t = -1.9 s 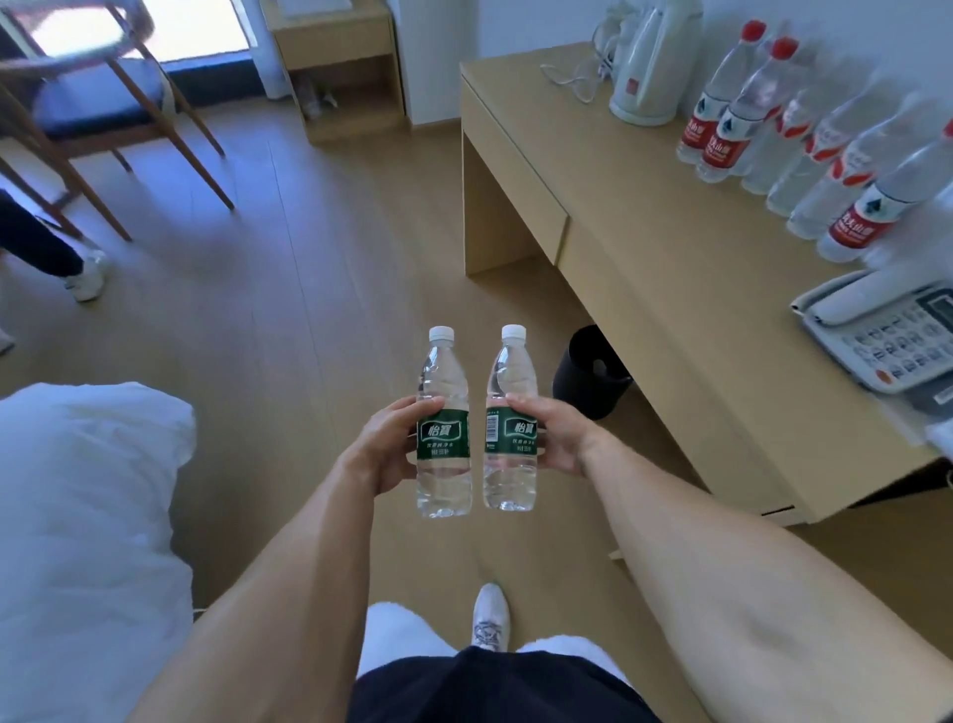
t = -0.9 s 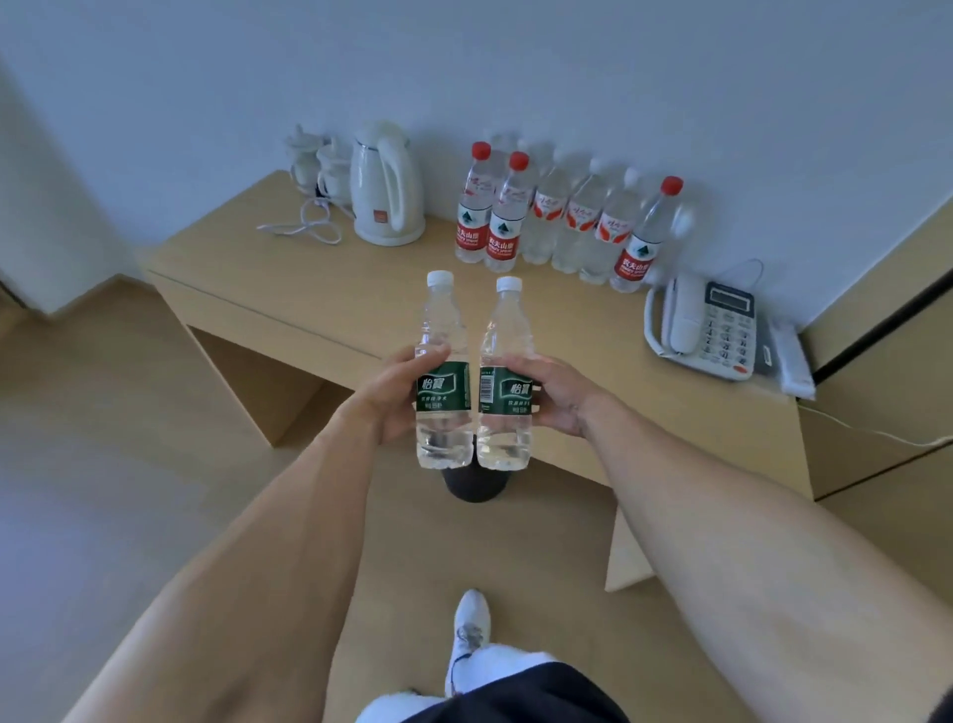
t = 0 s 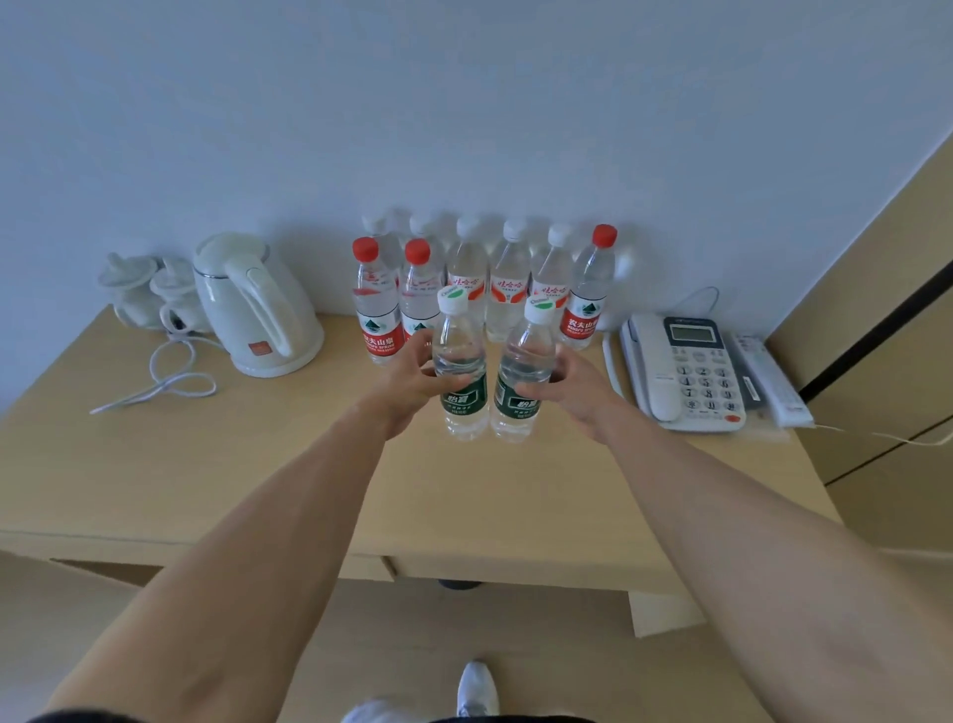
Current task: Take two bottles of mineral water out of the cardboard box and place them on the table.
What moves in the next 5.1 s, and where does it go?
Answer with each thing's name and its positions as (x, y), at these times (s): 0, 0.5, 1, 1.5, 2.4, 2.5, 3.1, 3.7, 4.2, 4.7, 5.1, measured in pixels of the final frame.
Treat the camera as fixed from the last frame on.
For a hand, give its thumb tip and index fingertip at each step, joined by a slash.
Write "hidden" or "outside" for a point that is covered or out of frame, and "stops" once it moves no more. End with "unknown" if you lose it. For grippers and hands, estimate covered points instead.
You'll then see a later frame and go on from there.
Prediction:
green-label water bottle with white cap: (462, 376) (453, 363) (440, 356) (454, 306) (455, 291) (455, 289) (452, 281) (444, 277) (442, 281) (447, 273) (447, 273)
green-label water bottle with white cap: (523, 377) (512, 370) (506, 367) (510, 365) (510, 362) (513, 356) (503, 304) stops
left hand: (468, 387)/(454, 346) (472, 396)/(457, 348) (475, 339)/(480, 303) (476, 285)/(471, 262) (473, 272)/(473, 243) (471, 272)/(475, 237) (462, 257)/(461, 244) (463, 257)/(466, 238) (468, 267)/(472, 241) (471, 237)/(468, 209) (477, 181)/(483, 153)
right hand: (514, 396)/(526, 350) (505, 401)/(514, 349) (507, 351)/(527, 316) (509, 352)/(527, 317) (507, 347)/(527, 316) (511, 340)/(530, 310) (507, 284)/(522, 264) (505, 288)/(521, 262) (507, 288)/(524, 260) (526, 283)/(530, 248) (580, 244)/(583, 222)

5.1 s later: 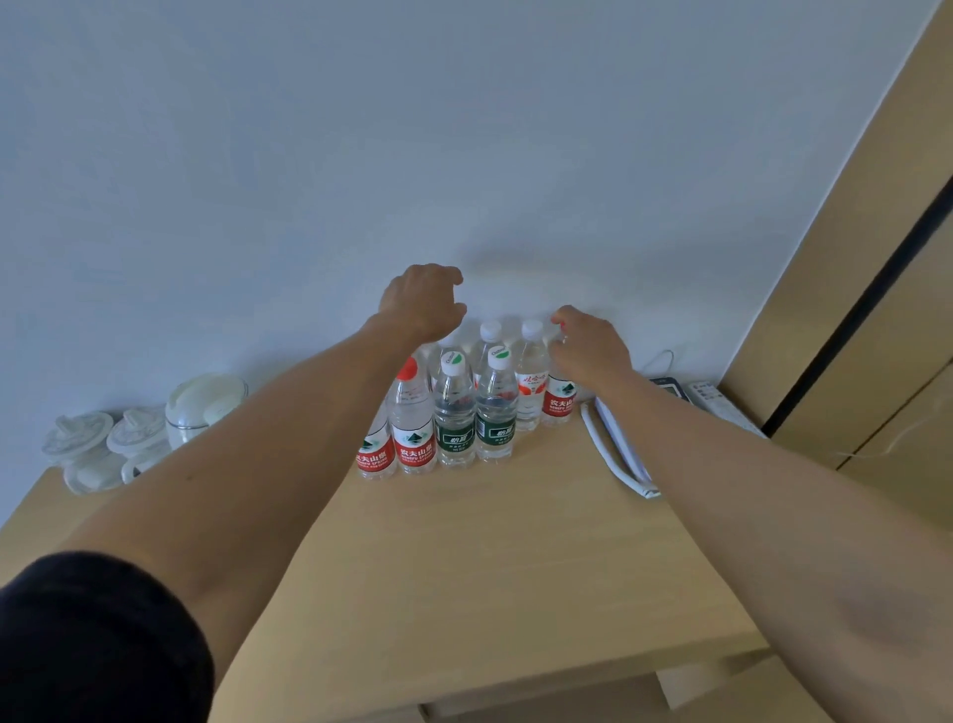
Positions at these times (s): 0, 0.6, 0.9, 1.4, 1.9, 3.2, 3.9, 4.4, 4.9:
left hand: (456, 300)/(456, 274) (630, 348)/(626, 316) (777, 426)/(777, 395) outside outside outside outside outside outside
right hand: (558, 341)/(554, 319) (710, 381)/(718, 369) (871, 468)/(887, 456) outside outside outside outside outside outside

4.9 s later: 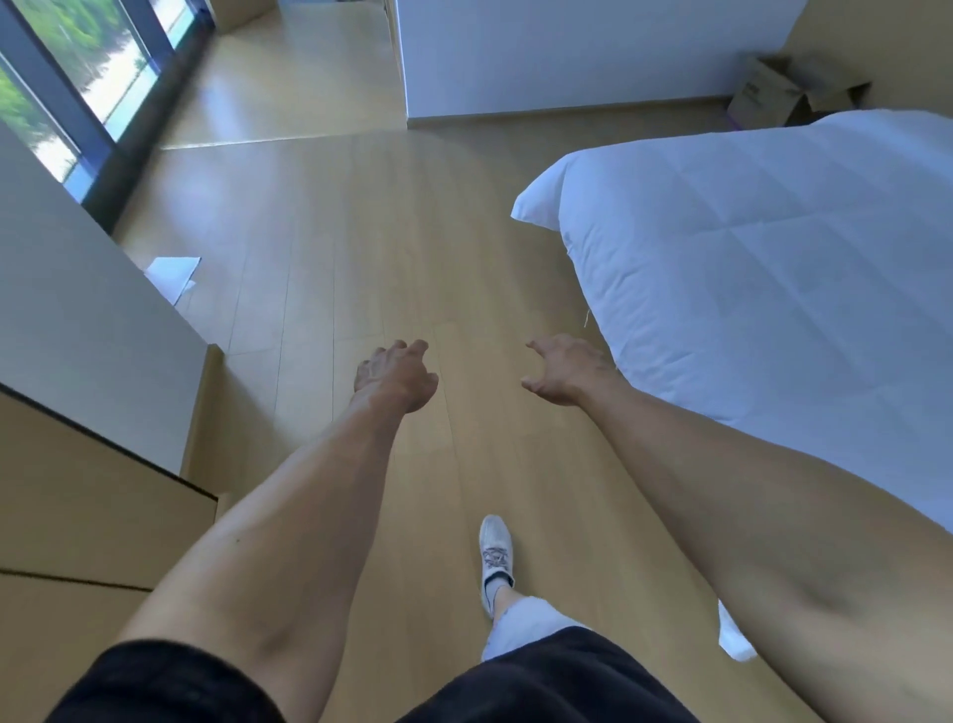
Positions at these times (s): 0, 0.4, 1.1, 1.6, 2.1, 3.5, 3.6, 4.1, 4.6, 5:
left hand: (430, 370)/(422, 344) (430, 238)/(422, 222) (397, 123)/(394, 112) (412, 73)/(412, 62) (440, 27)/(438, 19) outside outside outside outside outside
right hand: (523, 376)/(530, 340) (498, 250)/(504, 232) (455, 119)/(463, 108) (459, 80)/(469, 72) (475, 39)/(484, 35) outside outside outside outside outside

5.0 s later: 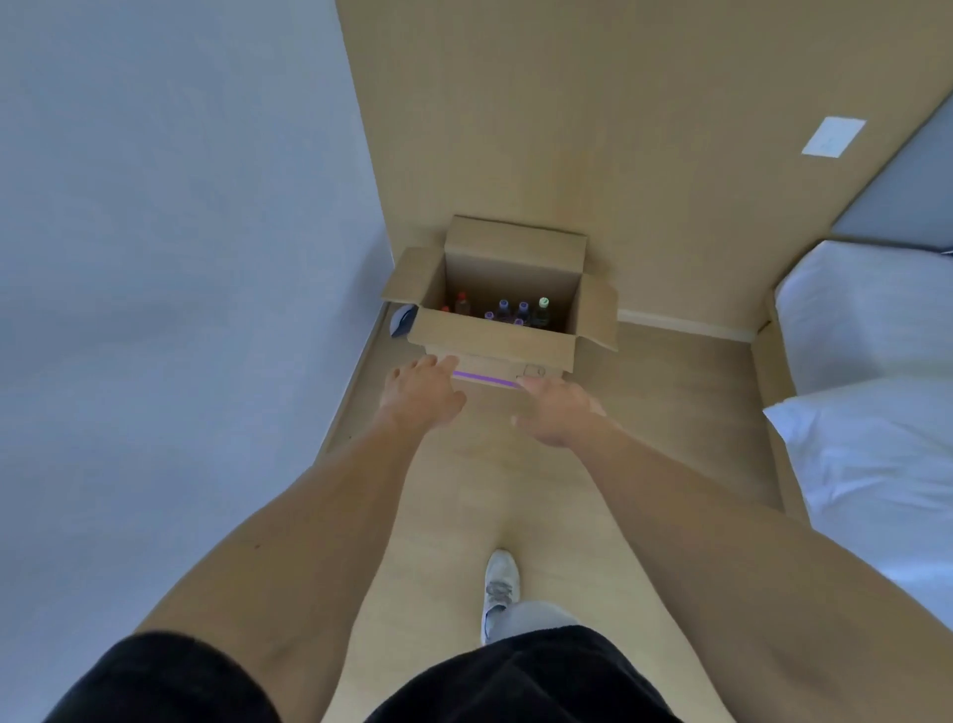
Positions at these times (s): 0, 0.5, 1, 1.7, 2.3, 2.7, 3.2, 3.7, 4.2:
red-label water bottle with red cap: hidden hidden hidden hidden (451, 312) (449, 323) (471, 323) (484, 336) (484, 342)
left hand: (457, 391)/(453, 362) (466, 246)/(466, 231) (474, 209)/(475, 204) (468, 264)/(466, 261) (454, 311)/(451, 305) (452, 322)/(447, 325) (471, 321)/(470, 324) (480, 342)/(487, 334) (481, 348)/(490, 341)
right hand: (515, 418)/(522, 381) (515, 276)/(525, 264) (512, 227)/(525, 221) (506, 275)/(516, 276) (505, 310)/(514, 308) (514, 320)/(522, 316) (524, 317)/(532, 313) (534, 315)/(549, 310) (531, 314)/(549, 309)

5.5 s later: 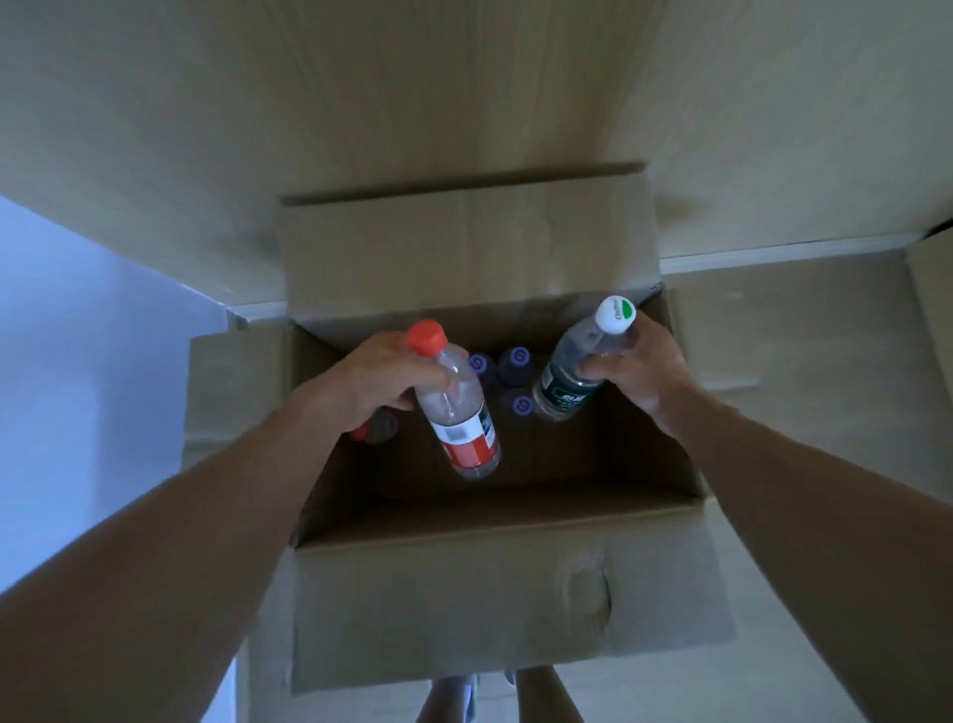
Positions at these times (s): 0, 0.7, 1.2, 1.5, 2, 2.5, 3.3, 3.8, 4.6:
red-label water bottle with red cap: (457, 408) (436, 352) (535, 415) (577, 424) hidden hidden hidden hidden hidden
green-label water bottle with white cap: (578, 364) (546, 332) (666, 378) (713, 414) outside hidden hidden hidden hidden
left hand: (454, 388)/(468, 361) (403, 135)/(454, 250) (531, 302)/(546, 313) (842, 358)/(609, 287) unknown
right hand: (574, 373)/(589, 329) (546, 219)/(560, 248) (693, 158)/(651, 248) (760, 180)/(683, 278) unknown

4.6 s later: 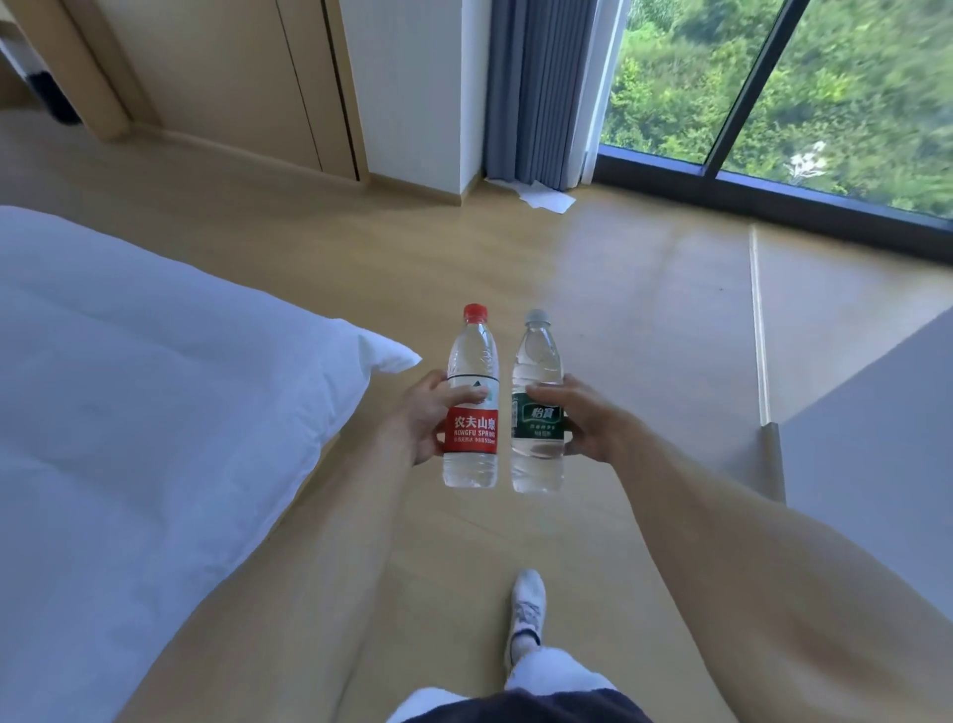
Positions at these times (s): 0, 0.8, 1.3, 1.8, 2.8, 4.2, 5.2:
red-label water bottle with red cap: (472, 402) (502, 230) (431, 162) (360, 127) (236, 79) (49, 36) outside
green-label water bottle with white cap: (538, 408) (546, 232) (472, 161) (392, 117) (261, 74) (76, 34) outside
left hand: (488, 398)/(476, 380) (512, 218)/(498, 219) (439, 153)/(426, 156) (365, 113)/(350, 124) (240, 70)/(229, 77) (48, 25)/(41, 37) outside
right hand: (522, 396)/(529, 385) (535, 219)/(539, 225) (461, 150)/(467, 158) (381, 107)/(385, 117) (251, 66)/(252, 77) (61, 24)/(70, 36) outside

